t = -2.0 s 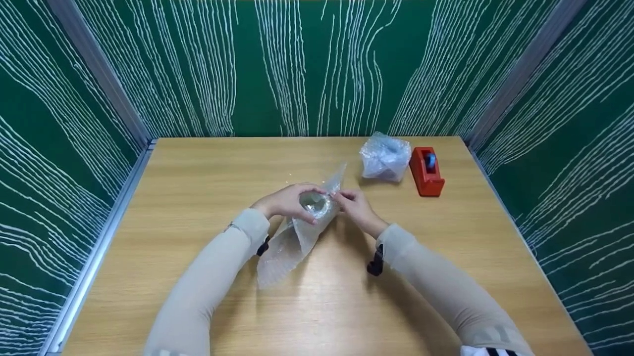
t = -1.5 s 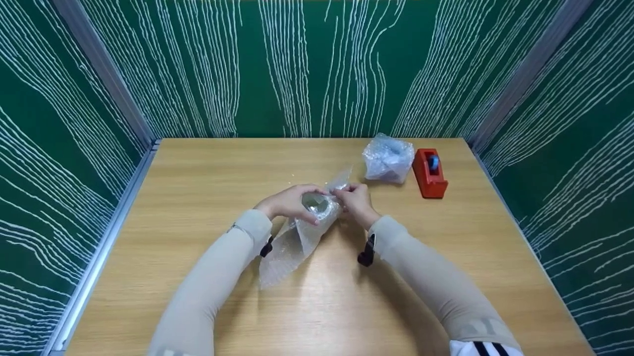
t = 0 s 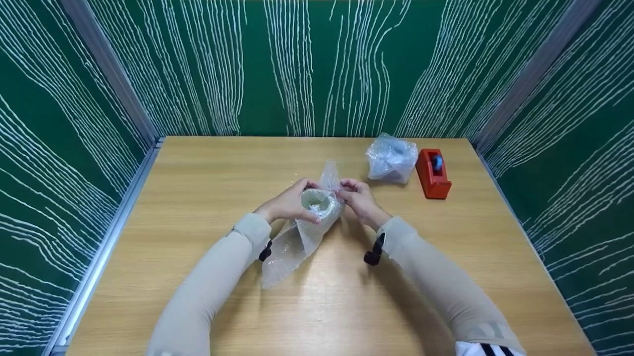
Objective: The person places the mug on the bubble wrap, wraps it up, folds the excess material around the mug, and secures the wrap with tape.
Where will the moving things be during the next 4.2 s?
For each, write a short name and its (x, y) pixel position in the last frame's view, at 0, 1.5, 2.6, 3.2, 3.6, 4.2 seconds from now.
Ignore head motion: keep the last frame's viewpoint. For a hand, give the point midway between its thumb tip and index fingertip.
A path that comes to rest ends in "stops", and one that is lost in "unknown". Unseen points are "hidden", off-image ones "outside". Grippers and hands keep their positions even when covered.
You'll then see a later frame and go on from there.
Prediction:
left hand: (333, 202) (333, 189) (319, 198) (314, 197) (327, 188) (328, 190)
right hand: (347, 188) (337, 197) stops

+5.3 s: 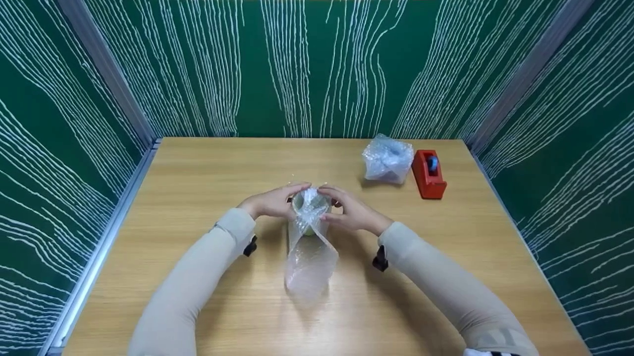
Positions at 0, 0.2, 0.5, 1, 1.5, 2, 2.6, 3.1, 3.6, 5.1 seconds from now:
mug in clear bubble wrap: (310, 226) (312, 227) (314, 222) (320, 215) (320, 214) (318, 215) (320, 215) (320, 216) (318, 216) (316, 209)
left hand: (319, 200) (320, 202) (323, 197) (328, 191) stops
right hand: (332, 202) (332, 201) (333, 207) (335, 203) (335, 202) (333, 201) (347, 207) (348, 223) (339, 239) (341, 224)

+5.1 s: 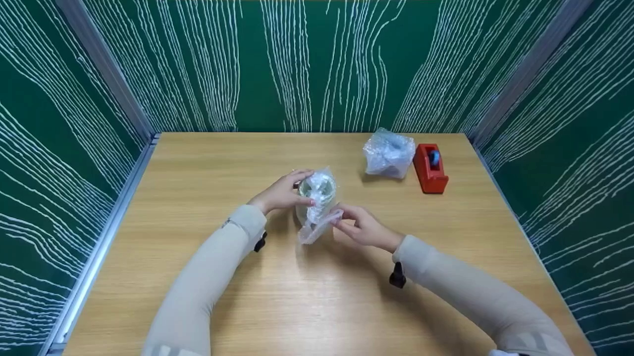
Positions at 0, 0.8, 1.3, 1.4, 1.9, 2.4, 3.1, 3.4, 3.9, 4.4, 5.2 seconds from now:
left hand: (328, 184) (328, 185) (324, 184) (324, 183) (323, 172) (326, 176) (329, 180) (331, 181) (334, 192) stops
right hand: (342, 219) (341, 189) (339, 184) (338, 184) (335, 184) (334, 184) (336, 178) (336, 179) (338, 180) (356, 176) (402, 169)

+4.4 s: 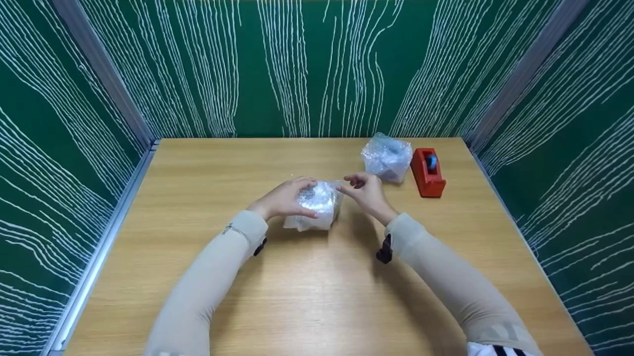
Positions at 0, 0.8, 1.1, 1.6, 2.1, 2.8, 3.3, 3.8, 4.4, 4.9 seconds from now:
right hand: (354, 181) (399, 173) (414, 170) (435, 169) (451, 170) (450, 175) (450, 175) (452, 176) (454, 181) (455, 188)

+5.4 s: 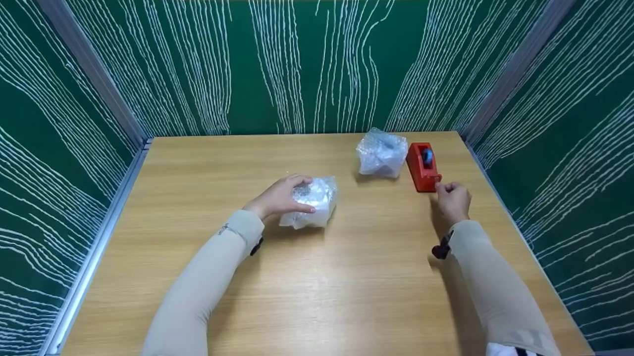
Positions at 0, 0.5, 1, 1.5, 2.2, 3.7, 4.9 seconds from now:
strip of clear tape: (436, 180) (435, 178) (436, 178) (436, 178) (424, 177) (371, 168) (319, 176)
right hand: (451, 185) (452, 183) (451, 181) (450, 178) (436, 177) (383, 166) (335, 174)

